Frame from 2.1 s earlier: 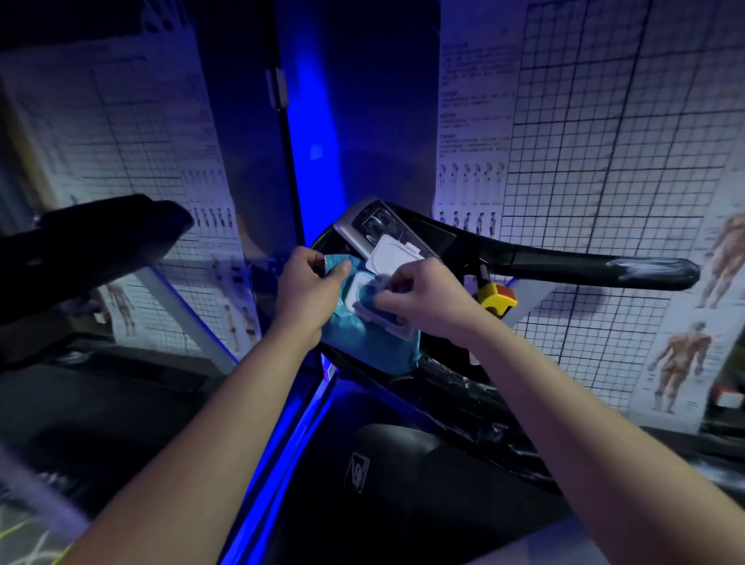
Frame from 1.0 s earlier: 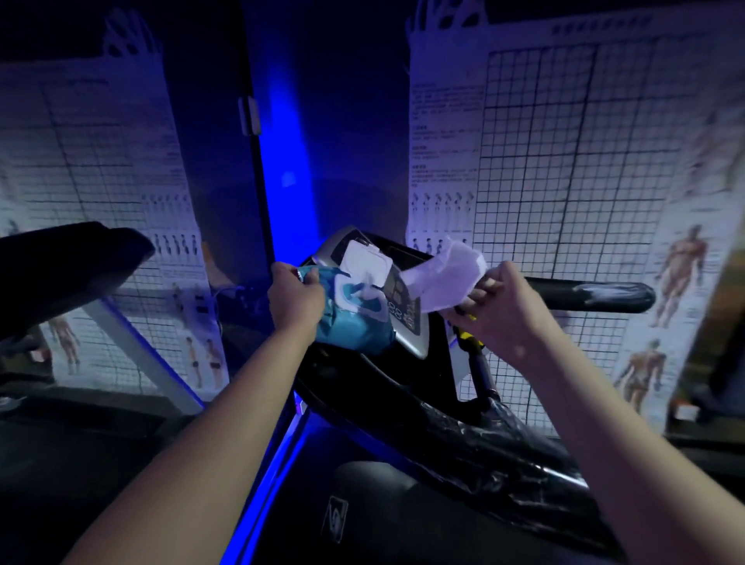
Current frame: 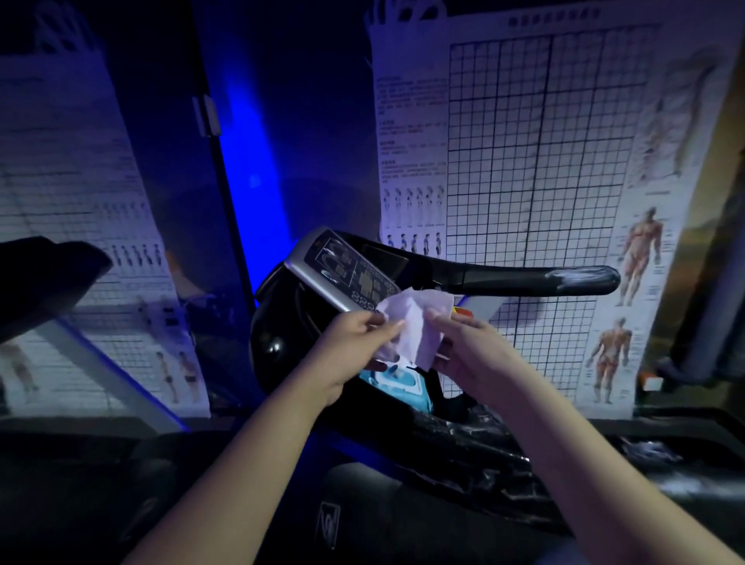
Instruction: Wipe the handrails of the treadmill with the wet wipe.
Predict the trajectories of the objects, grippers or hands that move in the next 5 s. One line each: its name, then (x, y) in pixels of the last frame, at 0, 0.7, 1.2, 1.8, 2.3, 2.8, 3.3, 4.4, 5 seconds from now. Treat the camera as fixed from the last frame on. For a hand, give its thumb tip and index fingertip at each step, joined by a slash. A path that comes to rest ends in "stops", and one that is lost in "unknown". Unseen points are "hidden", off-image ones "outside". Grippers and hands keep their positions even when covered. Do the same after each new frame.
white wet wipe: (412, 326) (457, 350) (455, 363) (450, 416) (398, 446) (374, 484) (364, 389) (447, 438) (487, 448)
white wet wipe: hidden hidden hidden (352, 419) (314, 499) (298, 456) (297, 409) (305, 423) (315, 433)
left hand: (402, 326)/(399, 331) (403, 314)/(418, 322) (362, 306)/(380, 321) (334, 359)/(341, 379) (384, 433)/(371, 431) (358, 452)/(340, 448) (340, 335)/(338, 343) (339, 356)/(327, 365) (334, 355)/(332, 366)
right hand: (427, 318)/(412, 324) (496, 317)/(476, 325) (507, 337)/(484, 363) (452, 391)/(429, 391) (395, 404)/(393, 420) (369, 459)/(361, 473) (364, 406)/(370, 384) (442, 455)/(449, 424) (469, 453)/(481, 427)

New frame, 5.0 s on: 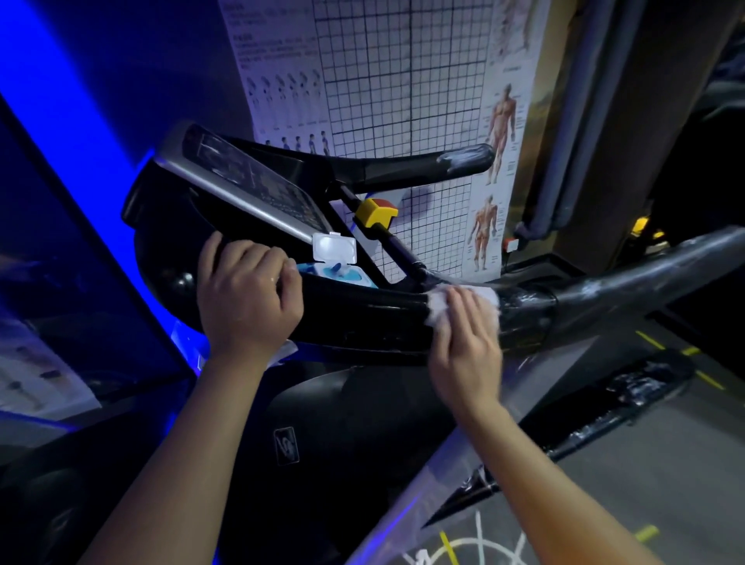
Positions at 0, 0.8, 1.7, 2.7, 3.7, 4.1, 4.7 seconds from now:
white wet wipe: (461, 304) (367, 308) (454, 342) (430, 335) (537, 297) (554, 291) (481, 294)
white wet wipe: (283, 351) (290, 360) (291, 358) (379, 369) (391, 308) hidden hidden
left hand: (278, 257)/(278, 272) (278, 264)/(281, 271) (280, 266)/(279, 272) (350, 296)/(347, 285) (392, 298)/(374, 299) (387, 289)/(382, 298) (391, 288)/(381, 299)
right hand: (448, 314)/(449, 289) (365, 339)/(353, 301) (409, 372)/(441, 344) (400, 391)/(414, 343) (495, 328)/(513, 285) (530, 311)/(532, 286) (495, 288)/(481, 276)

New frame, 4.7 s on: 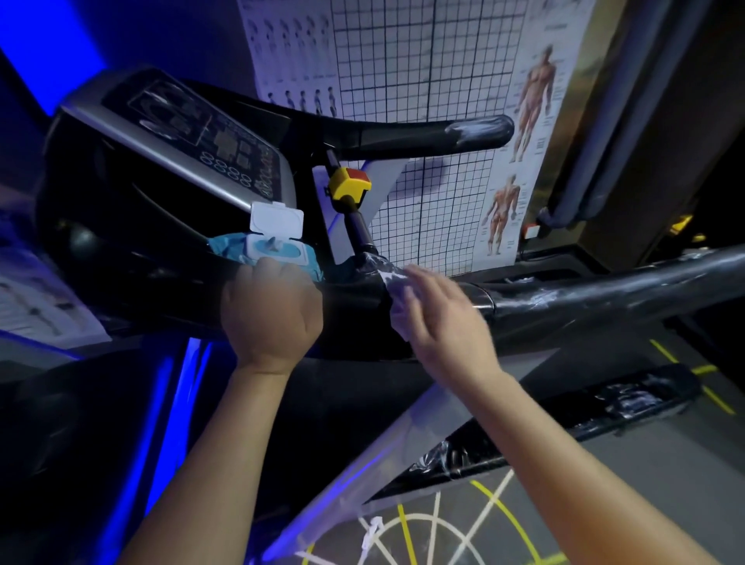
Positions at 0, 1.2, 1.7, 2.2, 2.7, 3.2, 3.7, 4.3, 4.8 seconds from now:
white wet wipe: (398, 291) (374, 339) (465, 348) (470, 341) (507, 340) (501, 338) (487, 324) (479, 364) (496, 340)
white wet wipe: hidden (307, 287) (308, 286) (309, 286) hidden hidden hidden hidden (350, 299)
left hand: (291, 274)/(281, 284) (294, 278)/(281, 281) (298, 278)/(286, 281) (297, 277)/(285, 282) (296, 277)/(284, 281) (293, 278)/(282, 278) (295, 281)/(283, 281) (296, 280)/(282, 283) (341, 290)/(332, 294)
right hand: (410, 287)/(406, 272) (332, 373)/(351, 331) (395, 364)/(450, 336) (420, 364)/(455, 327) (416, 365)/(449, 316) (470, 360)/(501, 340) (489, 325)/(498, 338) (463, 383)/(475, 394) (473, 341)/(475, 352)

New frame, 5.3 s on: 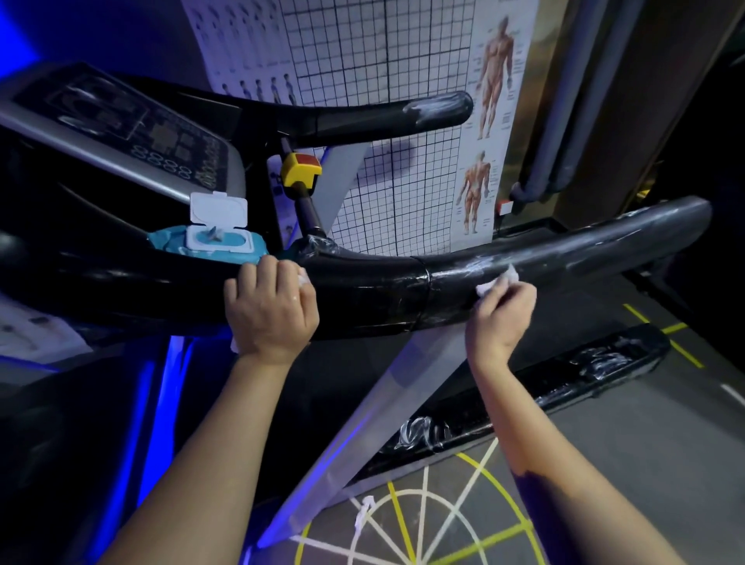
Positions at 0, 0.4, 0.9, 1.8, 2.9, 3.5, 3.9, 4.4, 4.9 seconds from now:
white wet wipe: (498, 282) (437, 320) (485, 232) (502, 247) (462, 253) (486, 254) (515, 245) (500, 251) (557, 246)
white wet wipe: (302, 278) (302, 274) (301, 270) (379, 279) (388, 290) (384, 290) (391, 287) (389, 291) (388, 280)
left hand: (290, 271)/(281, 277) (289, 272)/(281, 280) (295, 272)/(281, 279) (372, 259)/(369, 267) (373, 264)/(372, 268) (373, 267)/(373, 267) (393, 263)/(376, 268) (381, 270)/(374, 270) (386, 268)/(376, 271)
right hand: (505, 278)/(496, 290) (446, 314)/(442, 320) (467, 247)/(466, 251) (476, 264)/(481, 240) (470, 273)/(458, 253) (490, 273)/(476, 256) (485, 268)/(469, 253) (475, 281)/(461, 266) (564, 267)/(537, 248)

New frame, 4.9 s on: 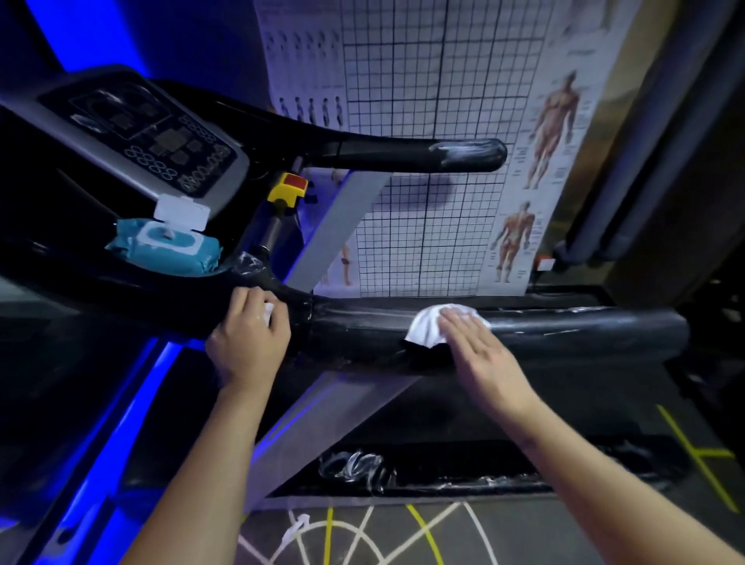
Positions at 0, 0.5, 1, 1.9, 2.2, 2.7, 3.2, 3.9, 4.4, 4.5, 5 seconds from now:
white wet wipe: (442, 324) (575, 314) (653, 318) (384, 520) outside hidden hidden hidden hidden hidden hidden
white wet wipe: (268, 312) (400, 325) (471, 343) (296, 473) (244, 470) (198, 422) (208, 327) (222, 255) (209, 271) (204, 269) (218, 267)
left hand: (265, 301)/(262, 301) (406, 307)/(401, 318) (487, 328)/(474, 340) (297, 453)/(305, 432) (245, 449)/(238, 442) (201, 394)/(198, 400) (191, 295)/(196, 296) (176, 263)/(200, 257) (142, 240)/(158, 254) (137, 240)/(151, 254) (134, 245)/(150, 256)
right hand: (464, 347)/(447, 320) (585, 336)/(572, 318) (634, 331)/(609, 325) (373, 500)/(369, 488) (300, 466)/(297, 457) (231, 407)/(244, 426) (208, 302)/(240, 328) (255, 274)/(253, 272) (218, 288)/(196, 268) (220, 284)/(195, 266) (236, 262)/(218, 263)

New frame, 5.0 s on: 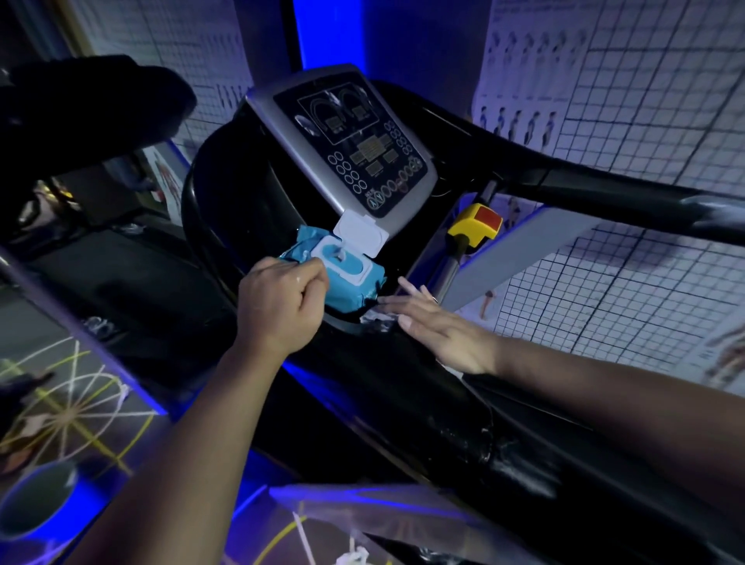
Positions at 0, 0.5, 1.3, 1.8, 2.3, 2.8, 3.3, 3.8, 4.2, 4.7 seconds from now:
white wet wipe: (382, 317) (371, 322) (491, 306) (389, 317) (378, 314) (412, 300) (428, 279) (416, 335) (448, 306) (392, 372)
right hand: (403, 320)/(382, 310) (387, 337)/(365, 320) (509, 256)/(485, 269) (415, 321)/(390, 330) (400, 322)/(380, 313) (427, 309)/(428, 322) (431, 257)/(422, 264) (452, 351)/(431, 344) (462, 298)/(444, 293) (435, 379)/(404, 367)

